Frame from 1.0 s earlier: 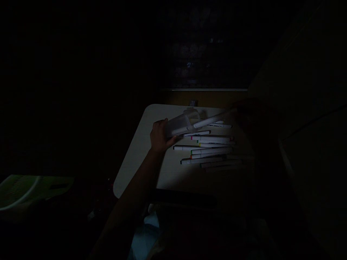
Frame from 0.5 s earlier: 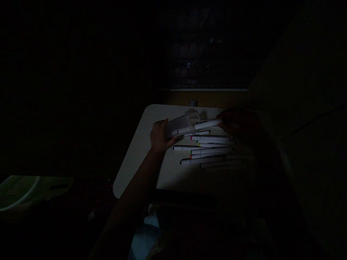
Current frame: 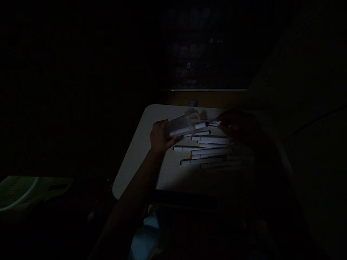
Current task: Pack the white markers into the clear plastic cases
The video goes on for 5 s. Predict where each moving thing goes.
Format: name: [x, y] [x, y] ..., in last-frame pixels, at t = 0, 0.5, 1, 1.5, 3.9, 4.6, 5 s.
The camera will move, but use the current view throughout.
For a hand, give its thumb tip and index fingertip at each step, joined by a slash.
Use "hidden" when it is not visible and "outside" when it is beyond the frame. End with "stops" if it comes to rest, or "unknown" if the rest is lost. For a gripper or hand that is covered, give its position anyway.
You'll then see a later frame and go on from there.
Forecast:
white marker with pink caps: [212, 139] [212, 139] [212, 139] [210, 136] [218, 118] [200, 129] [193, 130]
right hand: [219, 126]/[214, 122] [229, 131]/[225, 129] [224, 142]/[221, 135] [224, 137]/[222, 135] [232, 115]/[234, 108] [220, 124]/[217, 121] [215, 127]/[210, 121]

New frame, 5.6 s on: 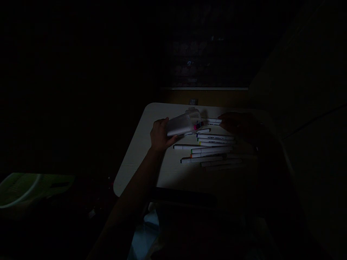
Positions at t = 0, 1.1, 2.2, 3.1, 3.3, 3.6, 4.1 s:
white marker with blue caps: [215, 123] [219, 127] hidden [200, 120] [186, 124] hidden hidden
right hand: [221, 125]/[217, 121] [228, 130]/[228, 131] unknown

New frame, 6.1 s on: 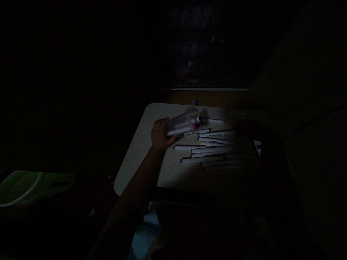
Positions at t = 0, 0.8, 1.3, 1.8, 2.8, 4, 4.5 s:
white marker with purple caps: [218, 134] [213, 126] [207, 119] [196, 122] [186, 125] hidden hidden
white marker with green caps: [216, 141] [216, 141] [216, 141] [216, 141] [216, 141] [207, 137] [214, 128]

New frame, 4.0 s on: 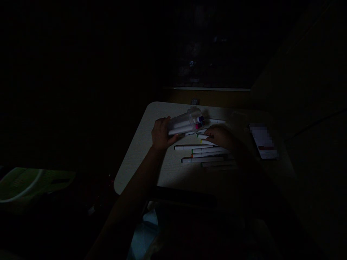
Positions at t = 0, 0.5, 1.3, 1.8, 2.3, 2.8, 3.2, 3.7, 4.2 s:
white marker with green caps: [209, 137] [216, 129] [236, 116] [230, 116] [211, 118] [196, 123] [186, 124] hidden hidden
right hand: [206, 138]/[203, 137] [215, 132]/[209, 126] [243, 112]/[250, 92] [236, 113]/[246, 96] [223, 118]/[220, 113] [214, 123]/[210, 117] [215, 123]/[210, 120] [211, 135]/[206, 131] [212, 142]/[208, 140]

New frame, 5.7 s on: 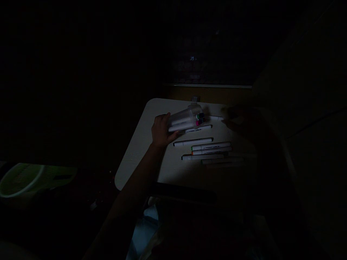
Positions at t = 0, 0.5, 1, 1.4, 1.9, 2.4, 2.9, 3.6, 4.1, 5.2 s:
white marker with yellow caps: [229, 118] [235, 111] [231, 109] [228, 107] [205, 113] [197, 116] [185, 120] hidden hidden hidden
right hand: [223, 120]/[223, 117] [236, 109]/[245, 90] unknown

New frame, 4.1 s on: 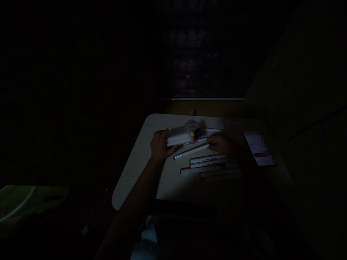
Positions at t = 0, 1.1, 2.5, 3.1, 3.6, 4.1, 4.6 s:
white marker with black caps: [193, 150] hidden [199, 127] [185, 131] hidden hidden hidden
white marker with olive caps: [196, 141] [196, 141] [196, 141] [196, 141] [196, 144] [200, 139] [204, 139]

